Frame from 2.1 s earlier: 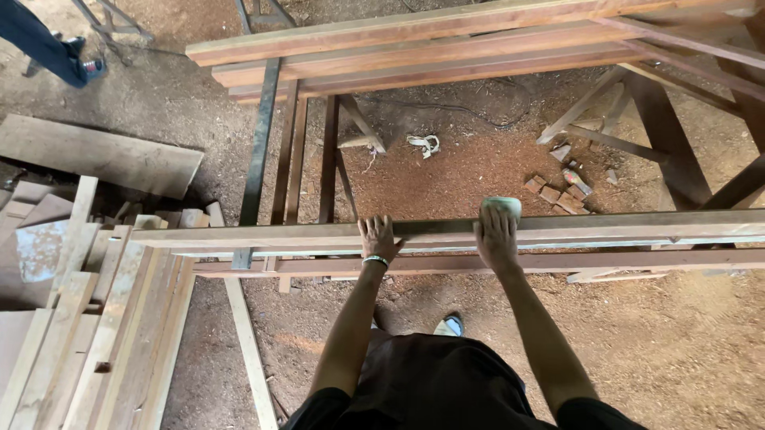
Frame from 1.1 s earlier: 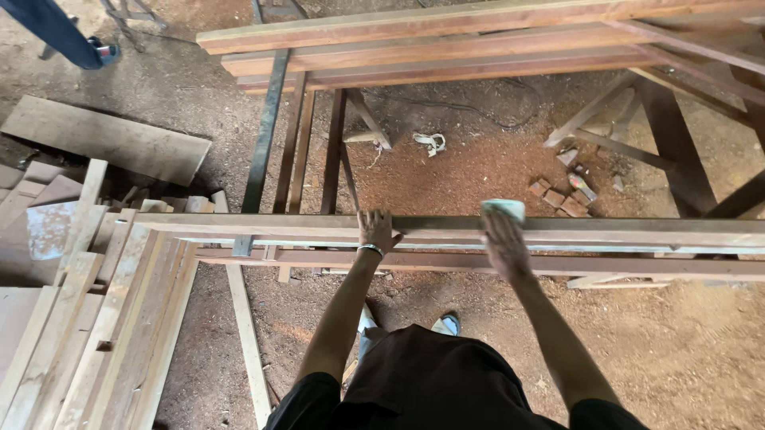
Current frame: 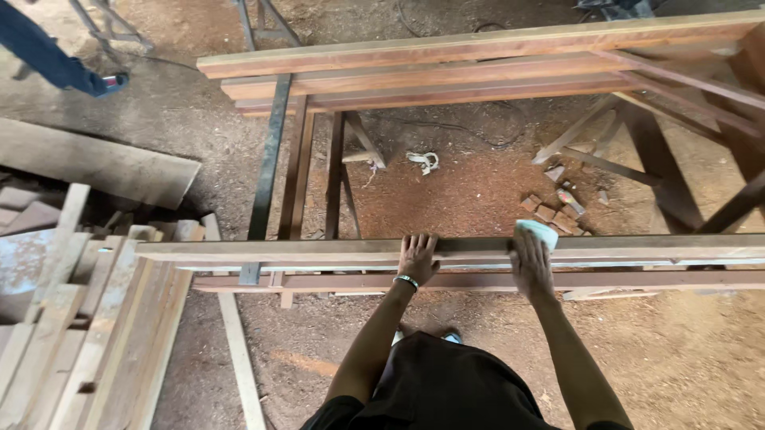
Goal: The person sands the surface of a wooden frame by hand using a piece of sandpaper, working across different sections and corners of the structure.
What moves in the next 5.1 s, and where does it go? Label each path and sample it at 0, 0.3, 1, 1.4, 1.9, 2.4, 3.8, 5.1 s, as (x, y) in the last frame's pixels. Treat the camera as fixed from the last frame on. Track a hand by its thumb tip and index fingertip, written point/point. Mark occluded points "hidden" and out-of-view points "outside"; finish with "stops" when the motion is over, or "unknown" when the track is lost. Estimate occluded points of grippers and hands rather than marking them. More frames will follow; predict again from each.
pale green folded sandpaper: (537, 233) (506, 228) (497, 234) (511, 226) (548, 224) (569, 221) (573, 231) (596, 233)
left hand: (437, 262)/(434, 235) (437, 259)/(433, 234) (435, 259)/(431, 232) (438, 259)/(435, 233) (484, 264)/(472, 224) (488, 267)/(483, 232) (495, 256)/(485, 230) (510, 257)/(494, 229)
right hand: (512, 248)/(517, 225) (484, 237)/(492, 217) (485, 247)/(491, 225) (489, 236)/(491, 220) (523, 234)/(525, 226) (544, 230)/(544, 227) (555, 250)/(554, 232) (573, 259)/(577, 234)

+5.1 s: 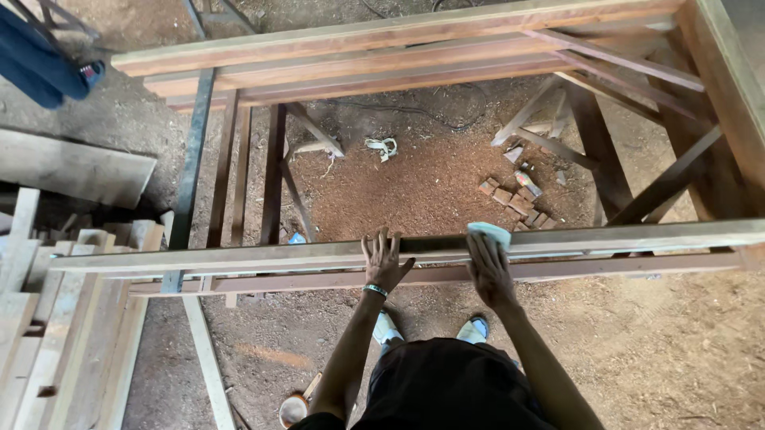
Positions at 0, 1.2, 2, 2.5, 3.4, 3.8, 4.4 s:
pale green folded sandpaper: (489, 235) (537, 221) (506, 225) (524, 226) (576, 224) (572, 236) (638, 229)
left hand: (414, 261)/(397, 233) (477, 256)/(470, 234) (469, 260)/(465, 233) (467, 260)/(463, 233) (465, 259)/(461, 231) (474, 259)/(466, 232) (531, 255)/(523, 226)
right hand: (467, 262)/(471, 238) (518, 240)/(519, 219) (489, 244)/(488, 226) (496, 234)/(502, 214) (544, 229)/(556, 207) (546, 260)/(550, 233) (613, 250)/(612, 226)

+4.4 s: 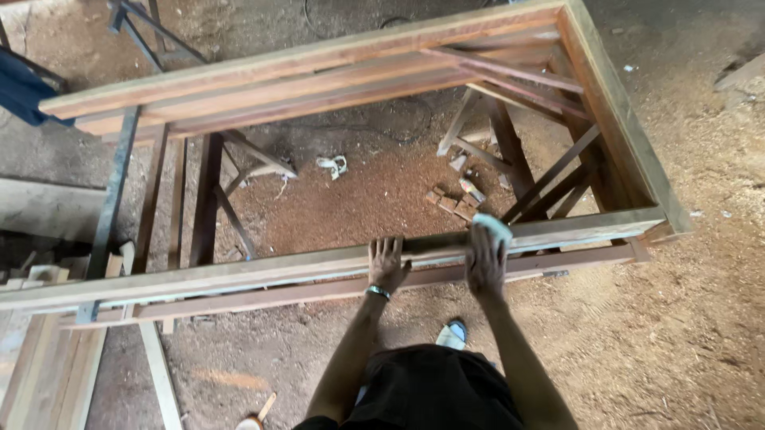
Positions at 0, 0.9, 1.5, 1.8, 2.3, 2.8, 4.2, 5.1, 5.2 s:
pale green folded sandpaper: (493, 229) (462, 219) (462, 219) (479, 225) (487, 223) (515, 216) (619, 202) (582, 202) (617, 207)
left hand: (410, 261)/(399, 233) (413, 258)/(398, 234) (409, 259)/(397, 237) (405, 258)/(395, 233) (407, 256)/(399, 236) (446, 260)/(415, 230) (507, 242)/(496, 222) (517, 249)/(499, 223) (531, 248)/(509, 219)
right hand: (470, 251)/(473, 229) (441, 232)/(444, 223) (439, 226)/(442, 216) (464, 243)/(460, 224) (469, 240)/(469, 219) (496, 239)/(494, 218) (585, 211)/(592, 194) (564, 225)/(559, 204) (601, 232)/(593, 208)

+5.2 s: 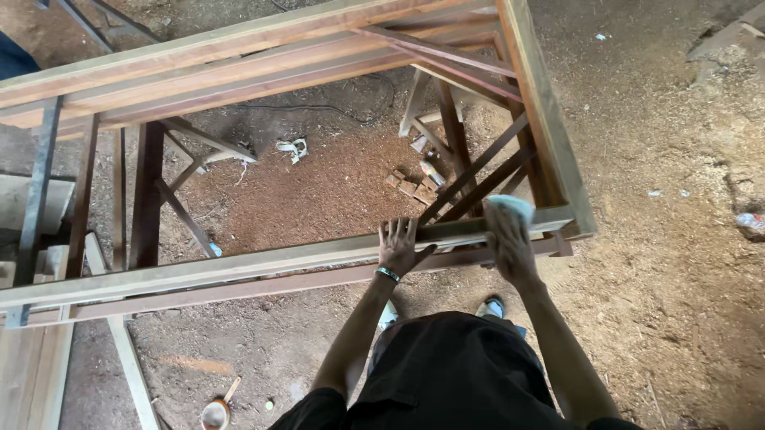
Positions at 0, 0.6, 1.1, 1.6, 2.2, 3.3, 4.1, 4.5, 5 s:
pale green folded sandpaper: (509, 209) (579, 190) (591, 185) (605, 208) (614, 204) (578, 162) (563, 127) (571, 134) (585, 133)
left hand: (434, 248)/(415, 218) (498, 234)/(474, 215) (497, 233)/(472, 214) (498, 231)/(472, 208) (505, 233)/(475, 211) (501, 204)/(484, 206) (611, 232)/(563, 239) (615, 221)/(580, 228) (613, 210)/(589, 222)
right hand: (492, 234)/(489, 209) (552, 217)/(558, 190) (567, 206)/(574, 179) (574, 229)/(587, 202) (585, 231)/(595, 201) (574, 192)/(560, 170) (555, 156)/(535, 140) (580, 163)/(552, 155) (590, 161)/(559, 154)

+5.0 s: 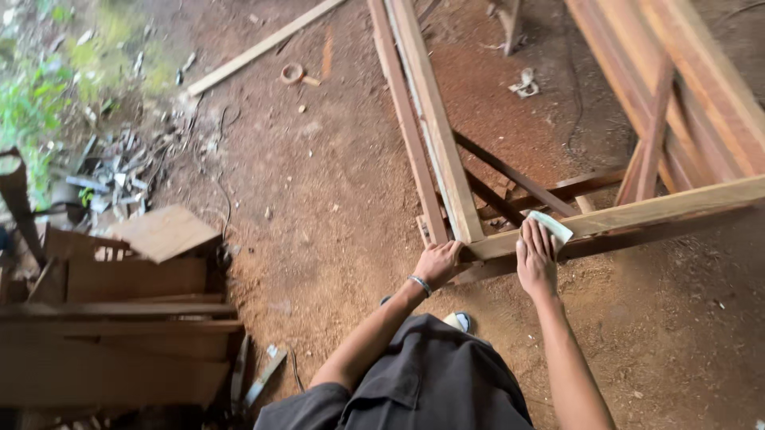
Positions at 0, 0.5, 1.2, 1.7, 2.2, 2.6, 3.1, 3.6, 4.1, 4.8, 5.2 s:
pale green folded sandpaper: (550, 231) (547, 230) (532, 233) (559, 219) (628, 214) (669, 205) (602, 217) (544, 224) (609, 212) (694, 203) (665, 196)
left hand: (472, 264)/(459, 248) (471, 266)/(458, 246) (469, 265)/(458, 248) (480, 264)/(475, 230) (506, 259)/(496, 228) (517, 258)/(497, 229) (512, 267)/(495, 229) (507, 267)/(494, 230) (555, 253)/(548, 216) (580, 246)/(567, 213) (585, 251)/(568, 215)
right hand: (519, 236)/(525, 215) (515, 235)/(524, 216) (494, 232)/(510, 214) (521, 227)/(534, 208) (588, 226)/(595, 205) (641, 212)/(636, 194) (588, 239)/(581, 220) (538, 243)/(531, 226) (589, 230)/(582, 209) (675, 225)/(665, 206) (641, 209)/(633, 199)

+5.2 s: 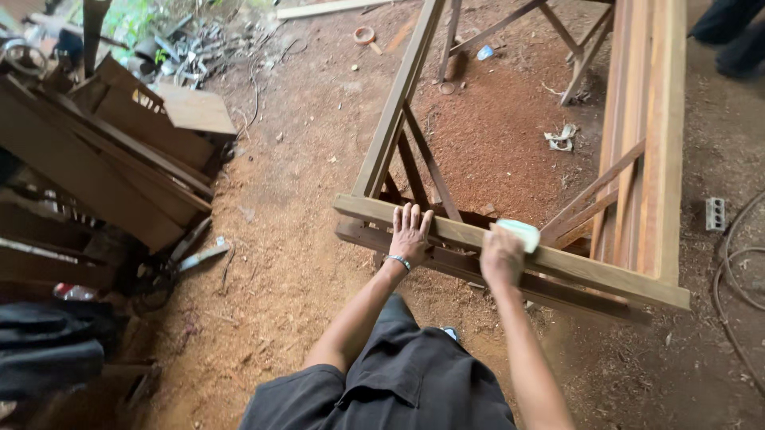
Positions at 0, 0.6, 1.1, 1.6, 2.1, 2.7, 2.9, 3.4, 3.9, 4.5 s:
pale green folded sandpaper: (518, 235) (471, 220) (424, 210) (375, 196) (386, 194) (473, 226) (461, 221) (553, 251) (597, 261) (569, 249)
left hand: (431, 249)/(429, 209) (361, 238)/(361, 206) (326, 225)/(327, 199) (314, 213)/(302, 192) (305, 216)/(296, 199) (363, 221)/(364, 190) (381, 226)/(382, 192) (404, 227)/(412, 203) (412, 231)/(415, 208) (417, 232)/(414, 208)
right hand: (489, 235)/(495, 227) (437, 222)/(452, 208) (392, 213)/(410, 199) (345, 208)/(359, 192) (364, 208)/(379, 193) (444, 229)/(459, 215) (432, 219)/(448, 207) (519, 245)/(534, 231) (563, 255)/(574, 242) (539, 249)/(543, 237)

